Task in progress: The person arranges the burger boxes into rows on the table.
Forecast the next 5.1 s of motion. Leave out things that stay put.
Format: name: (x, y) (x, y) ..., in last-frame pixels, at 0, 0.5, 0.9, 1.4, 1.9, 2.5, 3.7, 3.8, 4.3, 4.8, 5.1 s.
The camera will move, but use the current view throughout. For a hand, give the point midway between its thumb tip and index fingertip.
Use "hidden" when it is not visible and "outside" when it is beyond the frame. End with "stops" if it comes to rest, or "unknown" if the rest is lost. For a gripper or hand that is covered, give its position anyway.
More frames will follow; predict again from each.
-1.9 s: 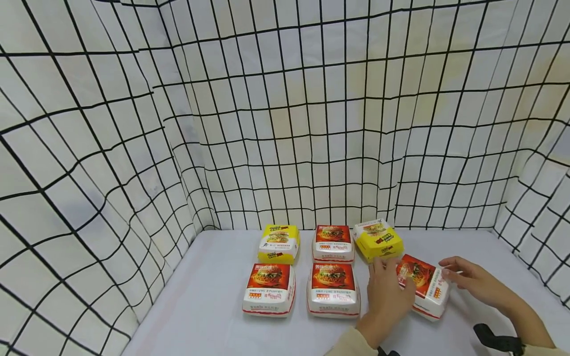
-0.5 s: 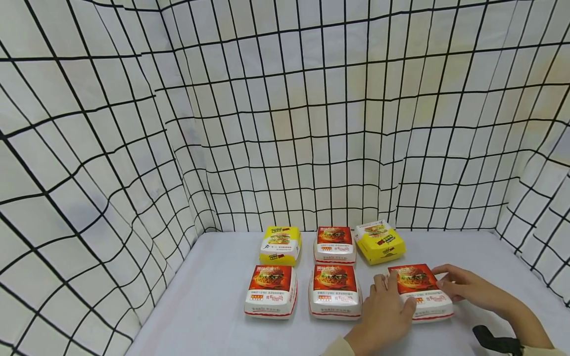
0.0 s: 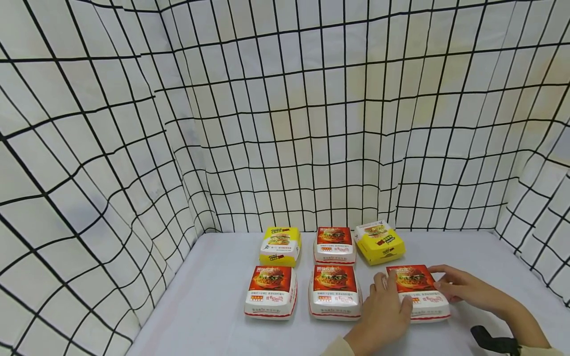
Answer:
yellow burger box: (379, 242) (379, 242) (379, 242) (379, 242) (379, 242) (379, 242) (380, 242) (380, 242) (382, 243) (389, 244) (391, 245)
left hand: (393, 283) (392, 281) (392, 281) (391, 282) (394, 282) (393, 270) (375, 246) (374, 245) (371, 248) (375, 254) (376, 257)
right hand: (418, 276) (416, 276) (415, 276) (415, 276) (419, 275) (419, 263) (377, 229) (376, 228) (375, 227) (383, 230) (387, 232)

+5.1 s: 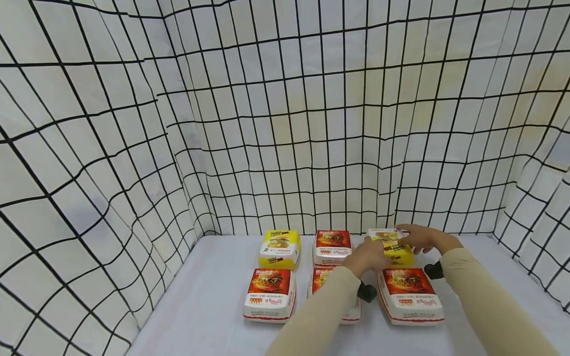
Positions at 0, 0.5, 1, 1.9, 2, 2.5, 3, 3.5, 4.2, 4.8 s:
left hand: (375, 260) (374, 257) (375, 255) (373, 252) (373, 250) (371, 246) (370, 246) (373, 250) (373, 254) (371, 257)
right hand: (386, 235) (391, 236) (396, 238) (397, 246) (397, 246) (398, 248) (399, 247) (392, 235) (390, 238) (392, 241)

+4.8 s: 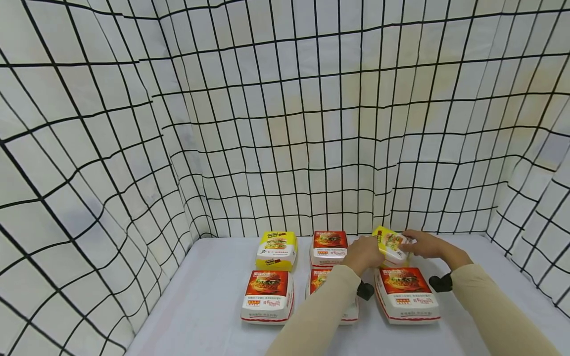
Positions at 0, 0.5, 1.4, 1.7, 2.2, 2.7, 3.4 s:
left hand: (367, 257) (369, 254) (368, 245) stops
right hand: (388, 241) (390, 243) (394, 248) stops

